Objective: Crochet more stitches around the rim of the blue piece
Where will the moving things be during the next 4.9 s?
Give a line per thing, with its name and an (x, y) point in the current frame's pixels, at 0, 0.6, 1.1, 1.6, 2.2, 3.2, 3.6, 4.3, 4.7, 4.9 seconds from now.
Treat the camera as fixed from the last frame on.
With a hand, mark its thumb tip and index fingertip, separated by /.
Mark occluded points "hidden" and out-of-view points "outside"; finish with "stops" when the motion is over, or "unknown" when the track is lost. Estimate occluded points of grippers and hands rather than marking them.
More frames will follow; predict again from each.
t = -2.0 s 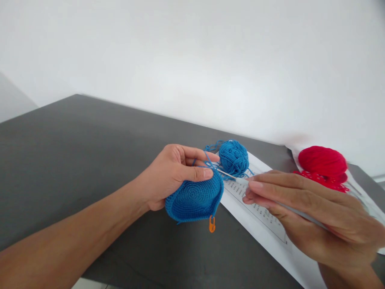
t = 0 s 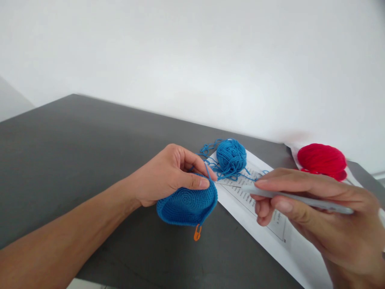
blue crocheted piece with orange marker: (188, 203) (202, 205) (202, 208) (200, 211) (198, 209) (208, 201) (209, 200) (209, 193) (203, 191) (202, 190)
gray crochet hook: (286, 197) (249, 179) (250, 180) (264, 189) (268, 196) (249, 198) (252, 197) (252, 196) (240, 201) (240, 199)
left hand: (215, 186)/(213, 184) (236, 185)/(219, 182) (227, 185)/(228, 172) (222, 186)/(224, 169) (218, 182)/(220, 166) (216, 173)/(219, 157) (219, 173)/(219, 158) (220, 169)/(218, 156) (232, 167)/(219, 143) (232, 163)/(219, 141)
right hand: (268, 198)/(262, 182) (249, 179)/(244, 169) (251, 181)/(245, 169) (254, 193)/(249, 180) (247, 197)/(241, 182) (229, 197)/(224, 179) (232, 193)/(228, 177) (234, 191)/(228, 178) (231, 201)/(222, 188) (233, 203)/(224, 192)

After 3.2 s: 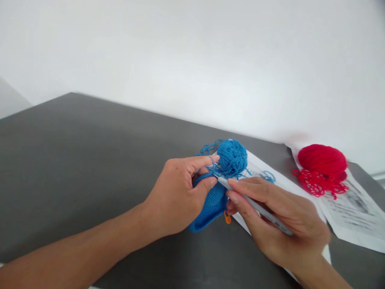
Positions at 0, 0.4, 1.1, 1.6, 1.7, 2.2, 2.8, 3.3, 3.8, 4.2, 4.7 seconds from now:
blue crocheted piece with orange marker: (209, 204) (211, 203) (211, 196) (205, 195) (204, 194) (203, 197) (198, 191) (198, 193) (198, 191) (209, 197) (208, 195)
gray crochet hook: (251, 202) (254, 201) (254, 201) (242, 205) (242, 203) (243, 205) (256, 218) (274, 212) (282, 216) (257, 200) (252, 198)
left hand: (218, 176)/(220, 159) (220, 176)/(221, 160) (221, 172)/(220, 158) (234, 172)/(221, 146) (234, 168)/(221, 144) (238, 172)/(227, 148) (223, 172)/(217, 153) (217, 178)/(219, 163) (215, 178)/(221, 168) (226, 179)/(226, 160) (218, 173)/(222, 170)
right hand: (231, 200)/(226, 183) (233, 196)/(230, 181) (236, 194)/(230, 182) (233, 204)/(224, 192) (235, 206)/(226, 196) (222, 224)/(216, 216) (255, 220)/(228, 208) (256, 203)/(245, 199) (262, 205)/(255, 200) (241, 189)/(237, 180) (237, 186)/(234, 178)

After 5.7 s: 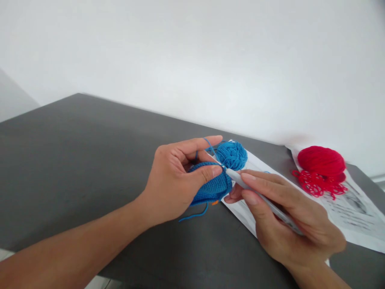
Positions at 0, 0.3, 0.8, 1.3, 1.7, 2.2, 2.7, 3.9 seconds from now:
blue crocheted piece with orange marker: (211, 185) (212, 185) (202, 195) (195, 196) (193, 199) (191, 200) (194, 203) (211, 196)
gray crochet hook: (257, 193) (246, 196) (256, 192) (270, 195) (279, 202) (278, 202) (292, 196) (253, 183)
left hand: (226, 168)/(223, 140) (230, 166)/(225, 140) (230, 170)/(227, 147) (223, 174)/(224, 157) (222, 180)/(224, 167) (219, 184)/(224, 171) (224, 185)/(221, 179) (221, 176)/(225, 181)
right hand: (238, 195)/(243, 176) (234, 196)/(231, 185) (241, 196)/(250, 178) (263, 198)/(256, 189) (268, 202)/(260, 196) (266, 200)/(256, 198) (270, 192)/(270, 180) (245, 174)/(237, 175)

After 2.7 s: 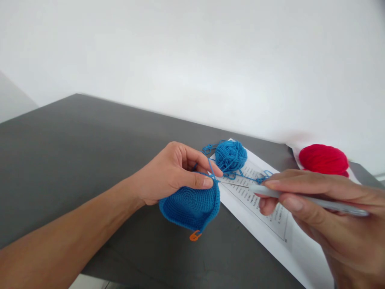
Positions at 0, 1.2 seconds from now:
blue crocheted piece with orange marker: (191, 205) (209, 197)
gray crochet hook: (292, 198) (252, 184)
left hand: (221, 186)/(219, 180) (219, 176)/(223, 181)
right hand: (270, 193)/(269, 181) (243, 175)/(236, 176)

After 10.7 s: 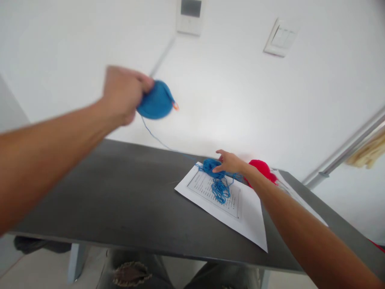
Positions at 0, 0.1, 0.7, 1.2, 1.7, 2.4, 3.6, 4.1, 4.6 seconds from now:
blue crocheted piece with orange marker: (156, 100) (181, 140) (199, 185) (196, 191) (195, 190) (193, 192) (193, 189) (193, 189) (192, 186)
gray crochet hook: (160, 61) (191, 108) (215, 163) (208, 169) (206, 171) (208, 167) (213, 170) (212, 175) (208, 179)
left hand: (166, 90)/(167, 99) (181, 118)/(180, 125) (204, 169)/(205, 175) (203, 177)/(204, 170) (202, 177)/(200, 172) (201, 173)/(198, 170) (196, 173)/(192, 165) (195, 171)/(190, 162) (194, 171)/(189, 161)
right hand: (214, 154)/(214, 151) (208, 156)/(206, 153) (210, 159)/(206, 163) (205, 167)/(204, 168) (203, 171)/(203, 169) (206, 166)/(202, 167) (209, 174)/(205, 165) (206, 178)/(201, 169) (202, 182)/(195, 171)

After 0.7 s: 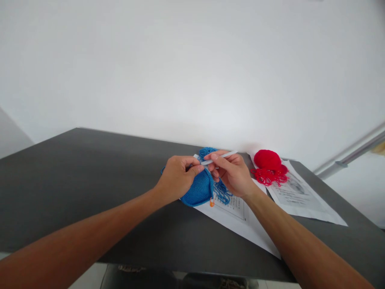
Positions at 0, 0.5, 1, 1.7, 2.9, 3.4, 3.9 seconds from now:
blue crocheted piece with orange marker: (197, 187) (193, 193) (192, 192) (189, 195) (190, 191) (189, 190) (189, 186)
gray crochet hook: (218, 158) (208, 166) (206, 168) (208, 164) (215, 168) (213, 175) (209, 181)
left hand: (203, 167)/(205, 174) (202, 176)/(204, 165) (200, 176)/(199, 167) (199, 172)/(196, 166) (193, 170)/(189, 159) (192, 168)/(187, 156) (191, 168)/(186, 154)
right hand: (210, 154)/(206, 158) (205, 164)/(203, 165) (202, 168)/(202, 165) (206, 163)/(201, 164) (210, 172)/(205, 162) (206, 178)/(199, 167) (201, 182)/(192, 170)

